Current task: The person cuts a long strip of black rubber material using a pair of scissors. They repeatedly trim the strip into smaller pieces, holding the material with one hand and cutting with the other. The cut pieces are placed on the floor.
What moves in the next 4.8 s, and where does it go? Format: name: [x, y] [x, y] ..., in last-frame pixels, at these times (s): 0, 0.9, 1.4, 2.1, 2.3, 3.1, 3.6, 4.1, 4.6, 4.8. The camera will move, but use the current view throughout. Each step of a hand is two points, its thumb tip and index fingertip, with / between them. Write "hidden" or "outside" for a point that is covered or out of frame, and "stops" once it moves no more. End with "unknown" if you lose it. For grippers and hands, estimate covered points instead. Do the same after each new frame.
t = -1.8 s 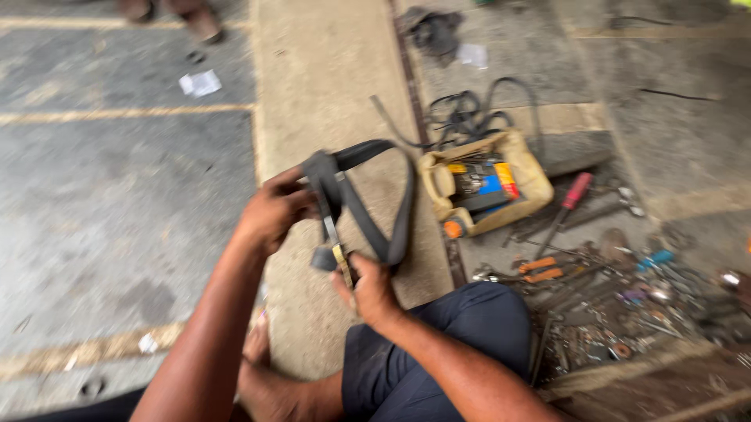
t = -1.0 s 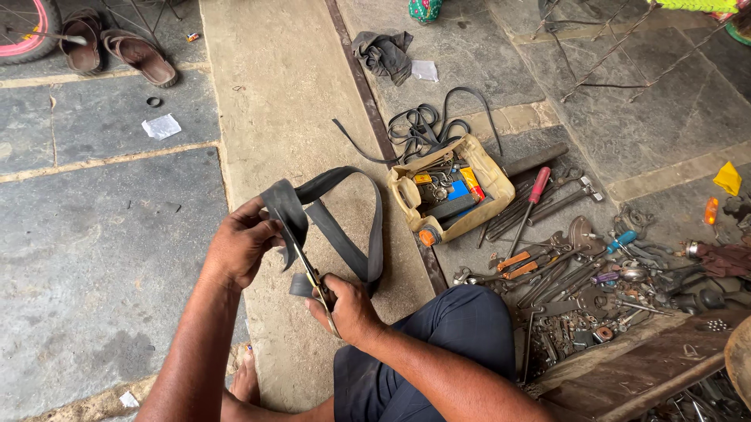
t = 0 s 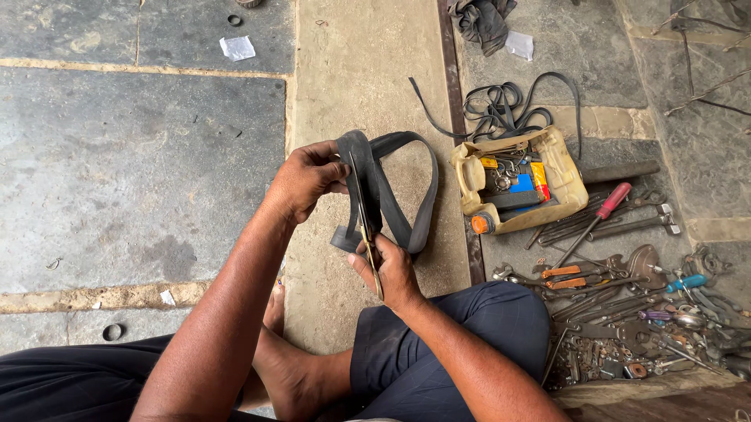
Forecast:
wide black rubber strip: [358, 157] [363, 153] [361, 157] [362, 159] [359, 156] [347, 143] [354, 155] [353, 159] [353, 155] [360, 158]
left hand: [346, 169]/[353, 152] [349, 179]/[353, 145] [350, 184]/[355, 149] [353, 184]/[357, 147] [351, 178]/[355, 142] [339, 166]/[336, 124] [341, 166]/[352, 147] [343, 170]/[348, 151] [343, 164]/[349, 144] [351, 182]/[356, 148]
right hand: [350, 257]/[362, 254] [354, 253]/[366, 252] [352, 258]/[367, 251] [353, 256]/[368, 249] [355, 254]/[367, 246] [353, 258]/[362, 239] [349, 253]/[362, 250] [347, 256]/[359, 253] [351, 254]/[360, 253] [350, 253]/[365, 249]

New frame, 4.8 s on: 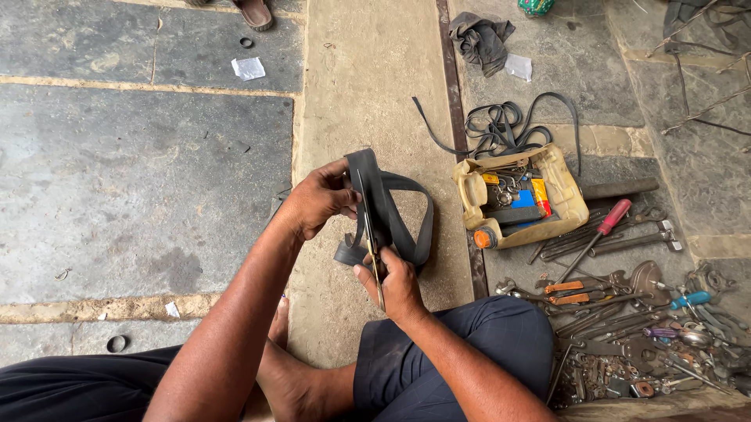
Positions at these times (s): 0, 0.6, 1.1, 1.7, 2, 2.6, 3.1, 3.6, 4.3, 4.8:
wide black rubber strip: [366, 176] [369, 181] [360, 176] [361, 174] [369, 174] [357, 151] [364, 169] stops
left hand: [357, 198]/[363, 166] [360, 199]/[367, 169] [350, 182]/[357, 164] [345, 181]/[353, 162] [358, 196]/[366, 164] [348, 178]/[354, 140] [355, 190]/[363, 158] [349, 181]/[357, 166] [350, 181]/[356, 162] [358, 192]/[360, 158]

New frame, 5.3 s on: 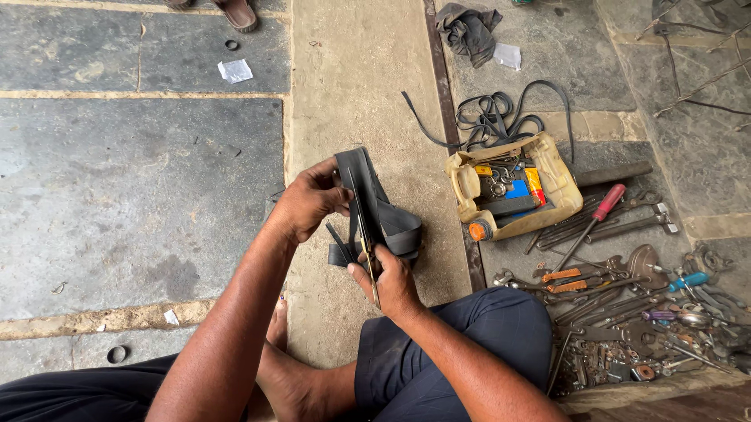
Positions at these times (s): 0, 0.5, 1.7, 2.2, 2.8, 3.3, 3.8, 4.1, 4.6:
left hand: [350, 196]/[355, 166] [339, 180]/[346, 161] [344, 189]/[345, 155] [352, 194]/[354, 160] [355, 198]/[358, 161] [347, 187]/[353, 158] [339, 180]/[344, 153] [352, 194]/[357, 161] [338, 177]/[344, 154]

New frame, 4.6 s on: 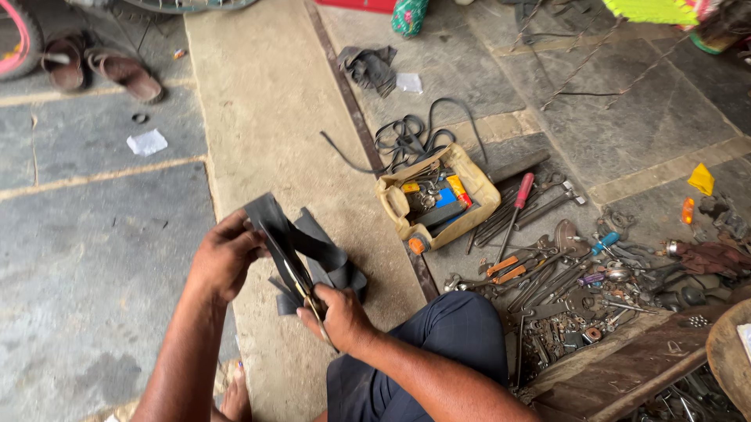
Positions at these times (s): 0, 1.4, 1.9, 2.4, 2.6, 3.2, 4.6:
left hand: [262, 230]/[265, 207] [281, 243]/[278, 211] [266, 235]/[268, 211] [265, 234]/[268, 209] [275, 240]/[274, 210] [271, 225]/[275, 205] [265, 238]/[270, 215]

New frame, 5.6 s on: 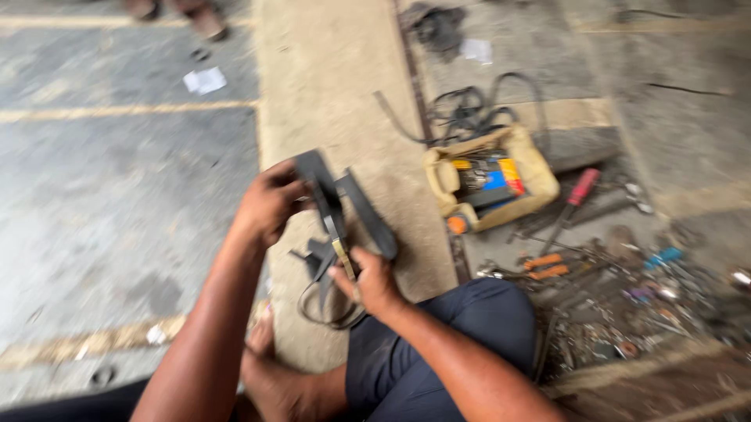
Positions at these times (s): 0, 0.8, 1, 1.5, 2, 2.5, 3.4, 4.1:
wide black rubber strip: [316, 176] [325, 176] [326, 178] [321, 176] [329, 177] [321, 173] [330, 180] [331, 180]
left hand: [307, 185]/[310, 176] [315, 186]/[320, 165] [320, 192]/[324, 166] [310, 182]/[312, 165] [325, 198]/[330, 167] [313, 188]/[314, 173] [325, 202]/[328, 170] [324, 197]/[328, 168]

